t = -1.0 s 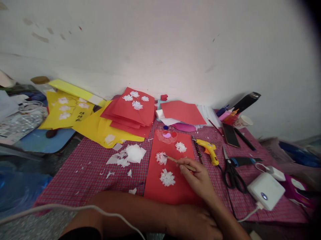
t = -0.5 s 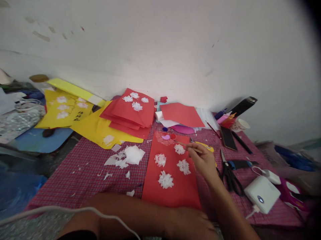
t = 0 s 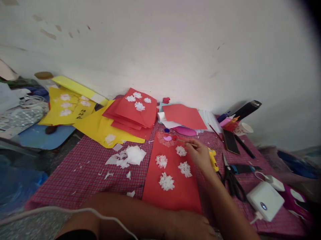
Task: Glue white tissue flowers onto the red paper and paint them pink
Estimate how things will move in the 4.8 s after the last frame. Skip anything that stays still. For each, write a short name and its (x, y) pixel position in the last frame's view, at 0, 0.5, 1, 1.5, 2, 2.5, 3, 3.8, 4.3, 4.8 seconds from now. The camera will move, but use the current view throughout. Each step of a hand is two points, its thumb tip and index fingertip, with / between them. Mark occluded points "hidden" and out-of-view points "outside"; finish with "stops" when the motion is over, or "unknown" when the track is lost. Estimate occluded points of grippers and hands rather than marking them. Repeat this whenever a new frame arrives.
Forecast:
thin wooden paintbrush: (186, 141) (190, 143) (180, 165) (180, 165) (180, 164) (181, 165) (181, 164) (178, 167) (180, 166) (180, 165)
right hand: (186, 144)/(184, 143) (193, 146)/(191, 144) (182, 168)/(179, 167) (182, 168)/(179, 167) (182, 167)/(179, 166) (182, 167)/(179, 166) (183, 167)/(180, 166) (180, 170)/(176, 170) (182, 169)/(179, 168) (183, 168)/(179, 168)

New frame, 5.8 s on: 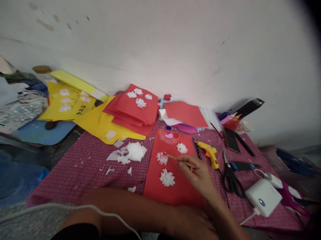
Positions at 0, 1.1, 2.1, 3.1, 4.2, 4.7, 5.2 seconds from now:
thin wooden paintbrush: (180, 160) (182, 165) (183, 162) (187, 141) (183, 161) (186, 169) (183, 169)
right hand: (180, 163)/(176, 163) (184, 167)/(180, 167) (185, 165)/(181, 164) (188, 142)/(185, 141) (184, 163)/(181, 163) (188, 172)/(184, 171) (186, 172)/(182, 171)

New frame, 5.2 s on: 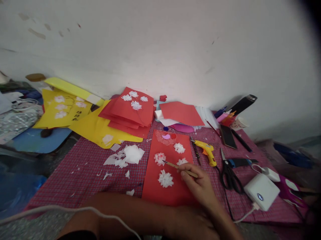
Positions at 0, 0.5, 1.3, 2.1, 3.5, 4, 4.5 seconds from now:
thin wooden paintbrush: (180, 169) (178, 169) (189, 163) (189, 142) (193, 144) stops
left hand: outside outside outside outside (172, 161)/(169, 156) (178, 164)/(175, 163) (194, 196)/(188, 190)
right hand: (183, 172)/(179, 171) (181, 172)/(177, 172) (192, 165)/(188, 163) (192, 147)/(189, 146) (196, 149)/(192, 146) stops

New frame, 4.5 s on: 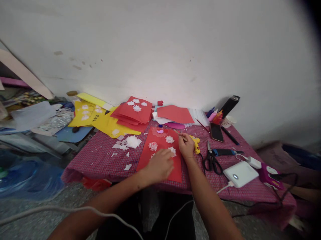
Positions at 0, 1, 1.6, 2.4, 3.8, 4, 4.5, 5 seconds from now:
left hand: (173, 168)/(171, 166) (169, 158)/(170, 157) (164, 195)/(169, 182) (169, 197)/(172, 182) (166, 157)/(165, 158) (167, 158)/(166, 161) (153, 166)/(156, 169) (107, 146)/(106, 150)

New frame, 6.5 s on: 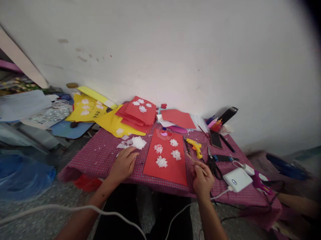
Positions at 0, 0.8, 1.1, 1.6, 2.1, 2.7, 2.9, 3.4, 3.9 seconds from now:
thin wooden paintbrush: (194, 162) (179, 136) (176, 135) (178, 136) (183, 166) (177, 174) (177, 172) (177, 174) (178, 171)
left hand: (134, 159)/(139, 155) (158, 187)/(160, 176) stops
right hand: (196, 166)/(196, 164) (180, 138)/(179, 137) (177, 137)/(176, 137) (179, 138)/(178, 138) (187, 168)/(185, 166) (177, 177)/(175, 174) (178, 176)/(176, 173) (178, 177)/(176, 174) (180, 174)/(178, 171)

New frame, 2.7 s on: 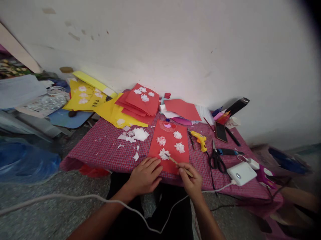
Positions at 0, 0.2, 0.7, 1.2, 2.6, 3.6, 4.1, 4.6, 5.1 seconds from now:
thin wooden paintbrush: (181, 167) (181, 165) (181, 167) (182, 164) (181, 164) (185, 158) (179, 127) (185, 130) (179, 156)
right hand: (181, 169)/(179, 167) (182, 169)/(180, 166) (182, 170)/(180, 167) (184, 167)/(182, 164) (183, 167)/(181, 165) (186, 160)/(184, 157) (181, 129)/(179, 128) (186, 133)/(184, 131) (180, 158)/(177, 157)

